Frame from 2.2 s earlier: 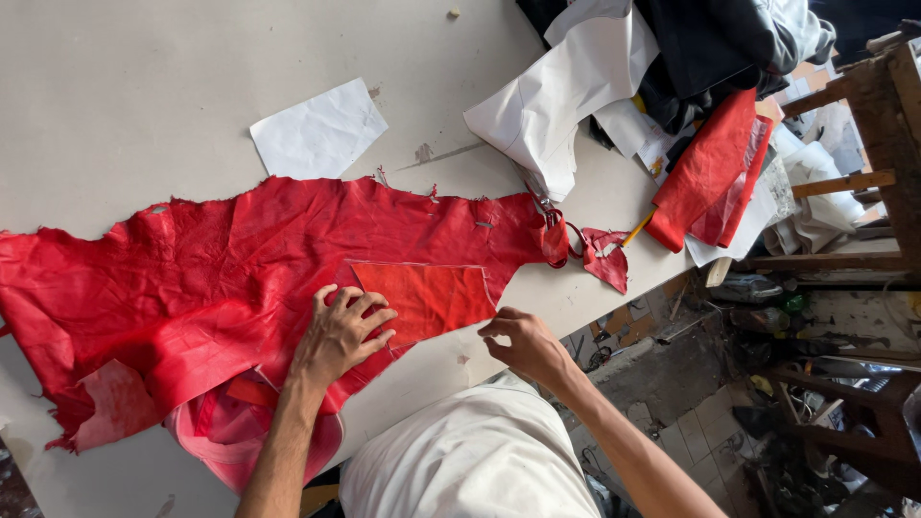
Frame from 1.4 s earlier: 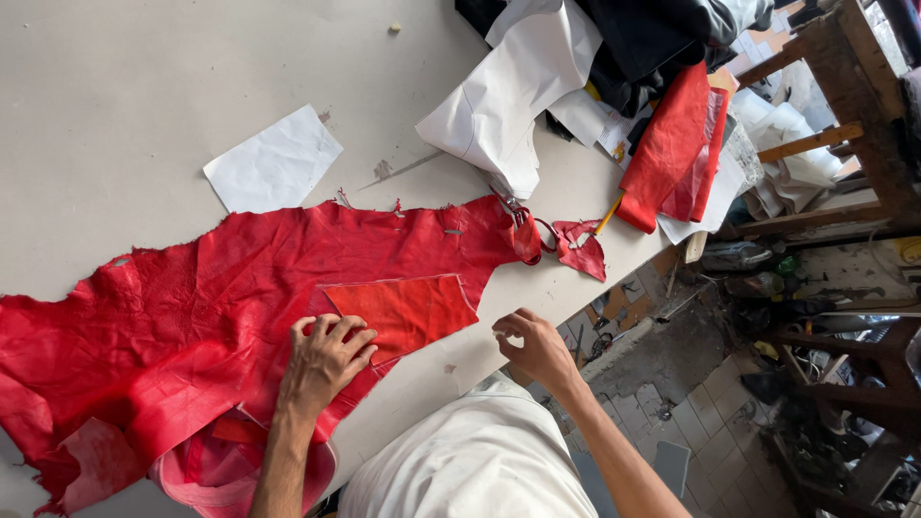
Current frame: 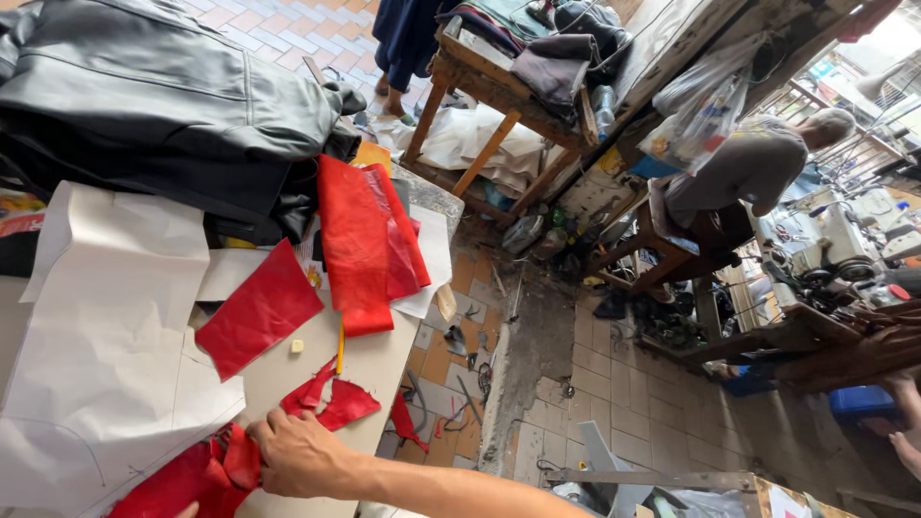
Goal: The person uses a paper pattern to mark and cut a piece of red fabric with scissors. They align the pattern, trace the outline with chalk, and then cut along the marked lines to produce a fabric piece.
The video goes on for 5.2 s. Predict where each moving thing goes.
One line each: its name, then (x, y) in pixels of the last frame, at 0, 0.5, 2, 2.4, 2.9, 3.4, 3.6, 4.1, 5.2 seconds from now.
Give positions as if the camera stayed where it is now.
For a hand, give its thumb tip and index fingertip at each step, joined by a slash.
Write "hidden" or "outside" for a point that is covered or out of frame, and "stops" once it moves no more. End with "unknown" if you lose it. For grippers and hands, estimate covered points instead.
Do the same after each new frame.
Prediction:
red-handled scissors: (230, 436) (288, 320) outside outside outside outside outside outside outside
large red leather hide: (180, 486) (180, 486) outside outside outside outside outside stops
left hand: (243, 490)/(209, 463) outside outside outside outside outside outside outside outside
right hand: (270, 469)/(255, 426) (319, 354)/(297, 305) outside outside outside outside outside outside outside

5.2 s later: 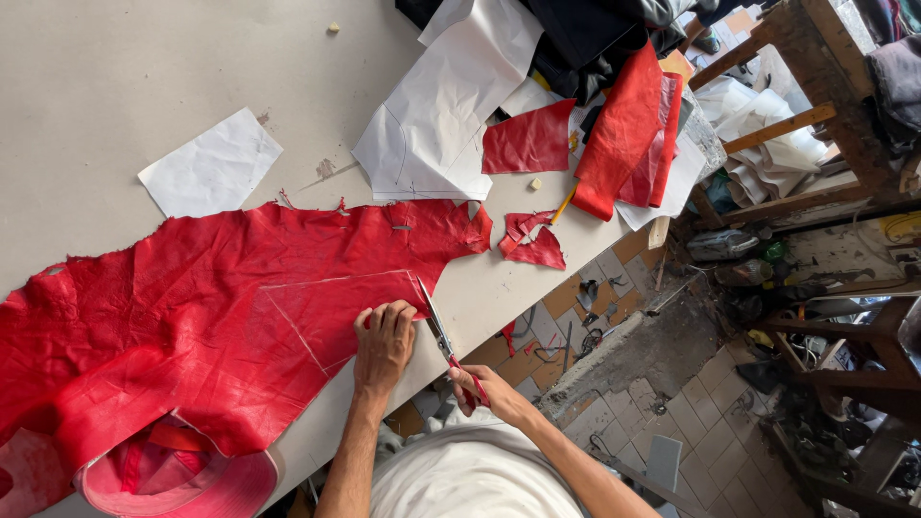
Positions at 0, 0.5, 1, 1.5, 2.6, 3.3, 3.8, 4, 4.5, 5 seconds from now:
red-handled scissors: (445, 347) (440, 338) (443, 332) (481, 273) (471, 274) (477, 270) (474, 273) (463, 273) (452, 275) (434, 282)
large red leather hide: (210, 315) (210, 313) (203, 331) (198, 341) (218, 356) (217, 355) (219, 353) (219, 356) stops
left hand: (411, 324)/(411, 309) (412, 323)/(412, 308) (407, 322)/(405, 306) (425, 330)/(409, 318) (432, 334)/(418, 325) (434, 330)/(417, 321) (435, 329)/(419, 321) stops
right hand: (452, 368)/(464, 395) (437, 360)/(456, 386) (455, 346)/(469, 374) (504, 286)/(526, 285) (500, 282)/(520, 275) (506, 268)/(520, 274) (499, 278)/(521, 274) (490, 281)/(510, 276) (479, 284)/(503, 272) (460, 292)/(488, 278)

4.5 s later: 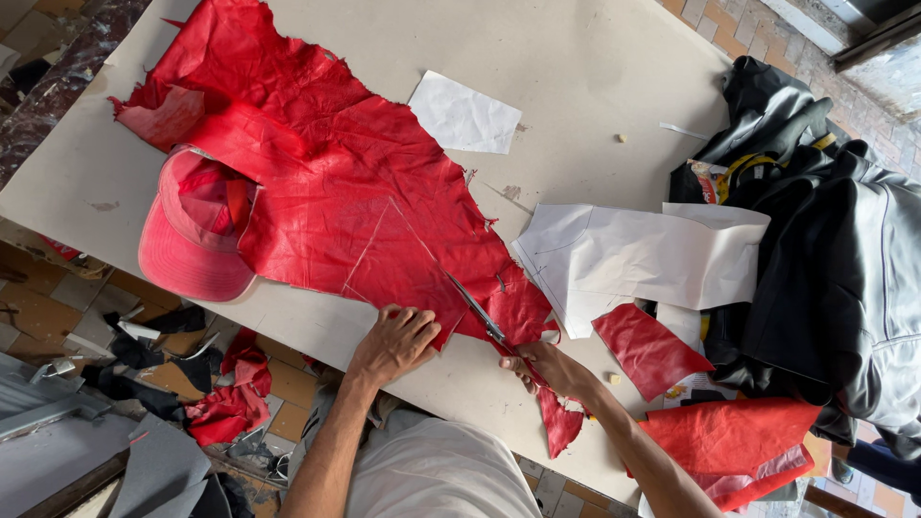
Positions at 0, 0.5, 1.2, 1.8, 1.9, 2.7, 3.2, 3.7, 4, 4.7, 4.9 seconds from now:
red-handled scissors: (494, 331) (480, 318) (466, 300) (448, 275) (444, 272) (440, 260) (478, 320) (430, 397) (374, 367) (303, 316) (304, 313)
large red leather hide: (328, 180) (325, 182) (327, 183) (327, 180) (327, 179) (334, 177) (331, 176) (326, 162) (317, 137) (315, 126) (316, 124)
left hand: (432, 348)/(434, 327) (434, 354)/(436, 329) (437, 356)/(438, 329) (438, 356)/(438, 330) (437, 356)/(439, 330) (438, 358)/(439, 332) (420, 348)/(420, 326) (329, 284)/(328, 269) (312, 275)/(321, 256) (313, 269)/(314, 249) (311, 274)/(313, 253)
right hand: (500, 360)/(522, 378) (485, 345)/(510, 365) (471, 326)/(498, 351) (457, 295)/(482, 324) (453, 290)/(479, 319) (441, 281)/(469, 307) (480, 342)/(508, 367) (428, 434)/(456, 451) (367, 394)/(389, 426) (280, 335)/(260, 358) (282, 332)/(263, 357)

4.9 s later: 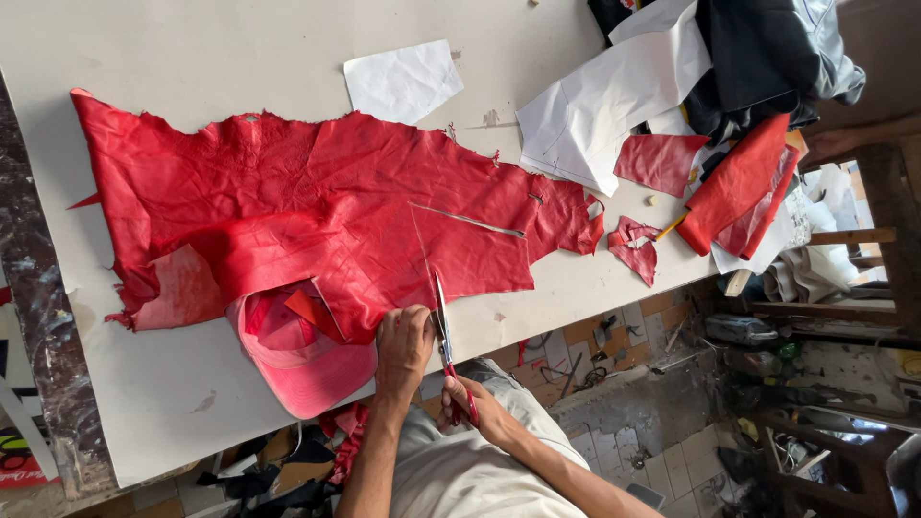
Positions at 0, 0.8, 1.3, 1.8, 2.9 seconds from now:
red-handled scissors: (445, 351) (443, 353) (440, 333) (440, 320) (438, 294)
right hand: (451, 376)/(448, 402) (445, 378)/(456, 410) (441, 357)/(450, 394) (438, 340)/(446, 373) (438, 308)/(450, 346)

